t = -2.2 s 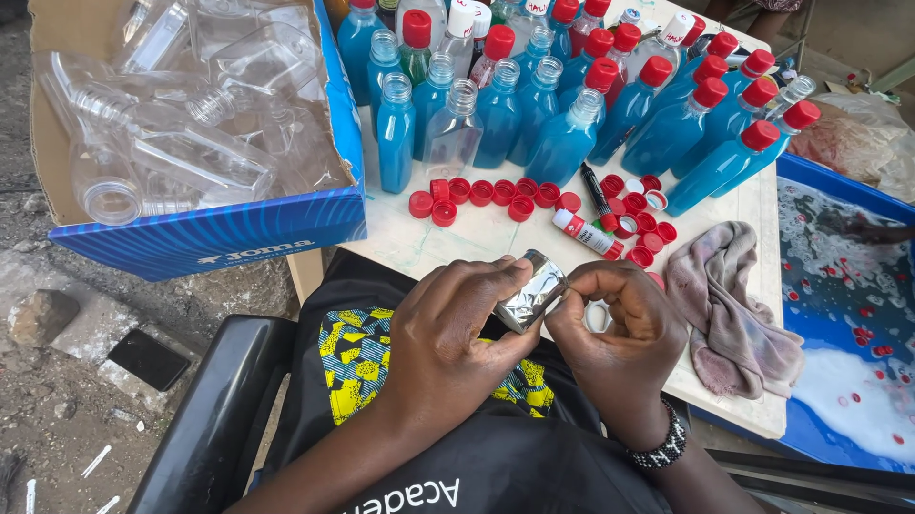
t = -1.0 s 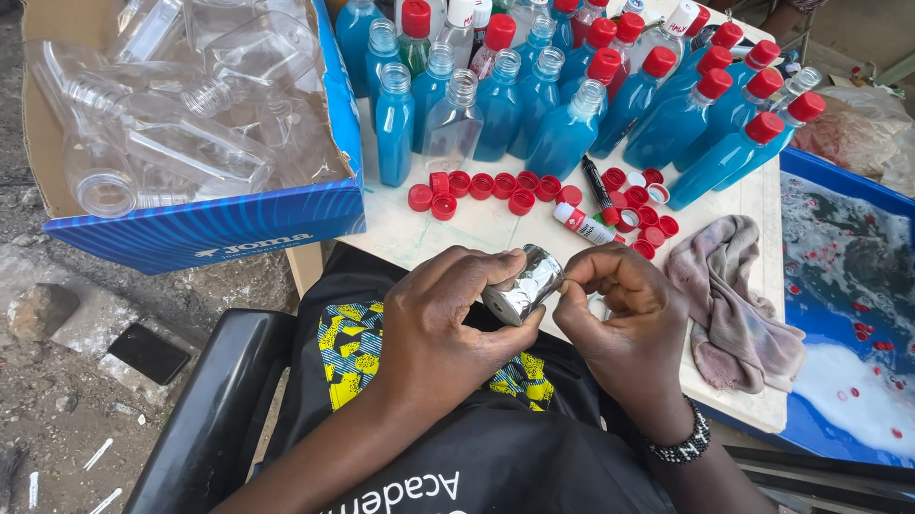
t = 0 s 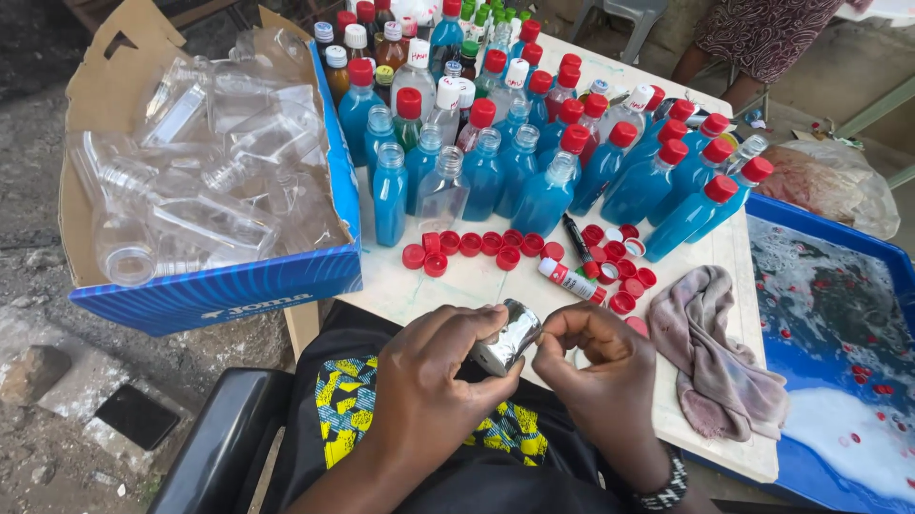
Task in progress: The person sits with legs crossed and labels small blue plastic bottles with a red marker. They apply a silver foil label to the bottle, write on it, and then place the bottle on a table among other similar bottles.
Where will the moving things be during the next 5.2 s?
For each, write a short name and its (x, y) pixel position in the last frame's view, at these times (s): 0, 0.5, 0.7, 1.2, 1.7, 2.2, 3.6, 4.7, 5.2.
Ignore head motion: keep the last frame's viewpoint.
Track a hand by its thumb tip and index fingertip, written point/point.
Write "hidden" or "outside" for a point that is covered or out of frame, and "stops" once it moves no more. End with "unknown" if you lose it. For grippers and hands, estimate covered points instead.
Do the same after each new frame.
roll of silver foil tape: (508, 337) (507, 345) (500, 338) (512, 347) (517, 349) (509, 340) (515, 338) (527, 349) (511, 337)
left hand: (516, 352)/(502, 313) (531, 360)/(492, 319) (526, 361)/(486, 313) (530, 364)/(502, 319) (536, 372)/(505, 319) (527, 363)/(504, 315) (528, 355)/(509, 317) (538, 370)/(515, 330) (537, 356)/(496, 314)
right hand: (544, 339)/(546, 337) (551, 345)/(555, 335) (544, 340)/(549, 332) (552, 349)/(557, 341) (557, 351)/(567, 346) (546, 348)/(551, 343) (548, 341)/(557, 332) (569, 351)/(573, 344) (556, 343)/(566, 335)

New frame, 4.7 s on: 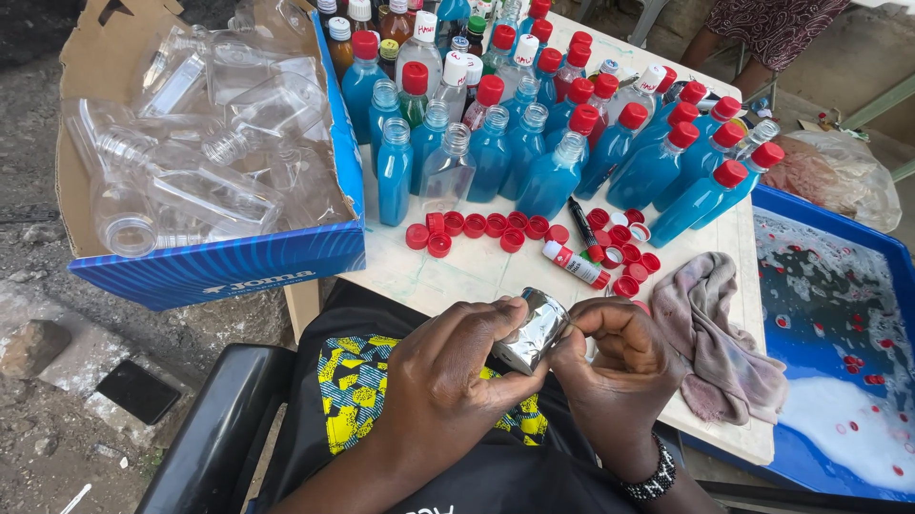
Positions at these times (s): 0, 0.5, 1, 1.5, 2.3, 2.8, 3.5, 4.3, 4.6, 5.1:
roll of silver foil tape: (530, 330) (515, 318) (517, 317) (522, 322) (516, 312) (524, 319) (502, 301) (503, 307) stops
left hand: (542, 351)/(521, 310) (542, 337)/(502, 294) (537, 337)/(507, 291) (538, 340)/(509, 297) (525, 327)/(508, 293) (534, 336)/(510, 297) (511, 307)/(505, 293) (528, 327)/(504, 299) (527, 324)/(506, 297) (532, 335)/(505, 298)
right hand: (572, 333)/(577, 326) (561, 325)/(570, 317) (553, 320)/(559, 311) (562, 322)/(570, 315) (555, 315)/(554, 313) (563, 320)/(568, 312) (560, 307)/(559, 295) (544, 319)/(546, 317) stops

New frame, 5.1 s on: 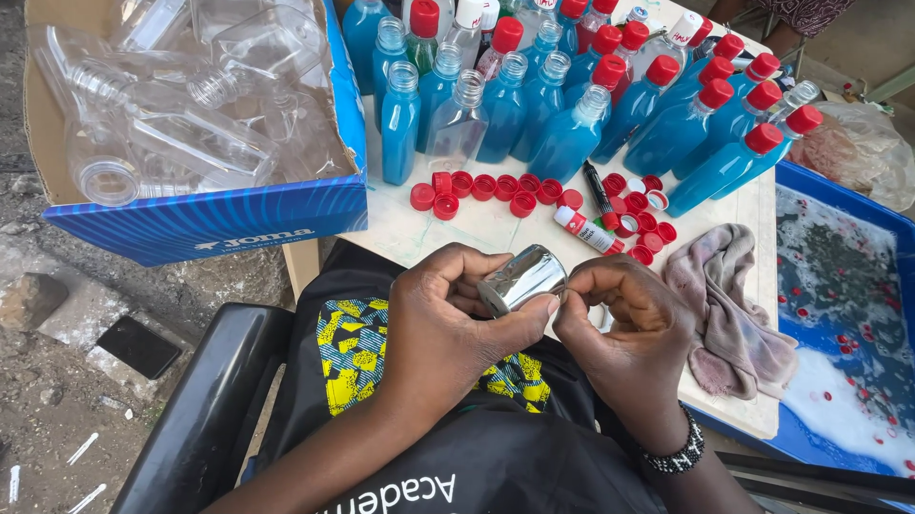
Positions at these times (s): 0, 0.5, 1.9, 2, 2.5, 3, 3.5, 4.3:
left hand: (550, 308)/(521, 267) (545, 302)/(513, 264) (531, 299)/(506, 264) (533, 299)/(510, 264) (546, 307)/(518, 273) (542, 299)/(515, 263) (546, 304)/(511, 262) (553, 315)/(534, 269)

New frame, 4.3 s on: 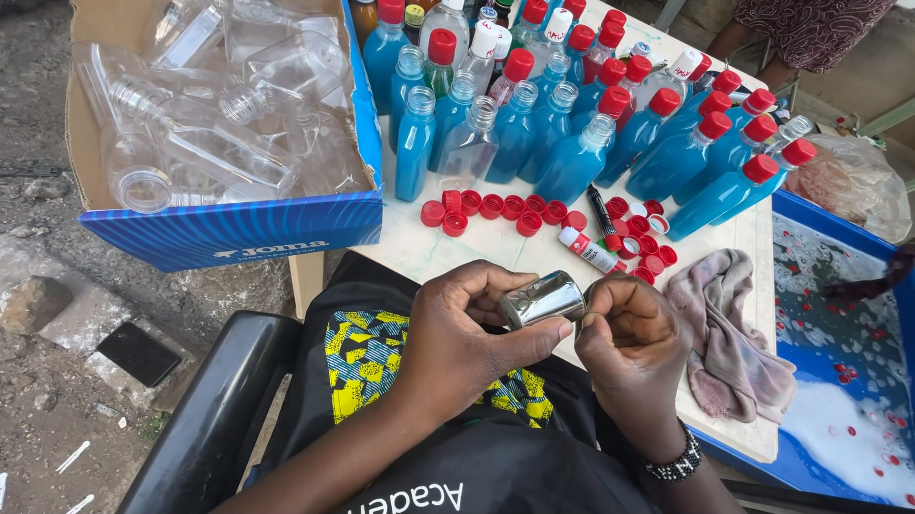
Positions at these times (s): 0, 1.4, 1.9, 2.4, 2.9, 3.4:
roll of silver foil tape: (543, 303) (530, 282) (535, 281) (536, 288) (542, 314) (555, 327)
left hand: (564, 331)/(545, 287) (541, 295)/(536, 261) (545, 302)/(538, 265) (520, 278)/(533, 277) (530, 291)/(547, 294) (570, 356)/(561, 316)
right hand: (589, 315)/(589, 315) (565, 298)/(565, 296) (583, 294)/(575, 300) (590, 290)/(588, 291) (612, 281)/(615, 281) (658, 278)/(652, 289)

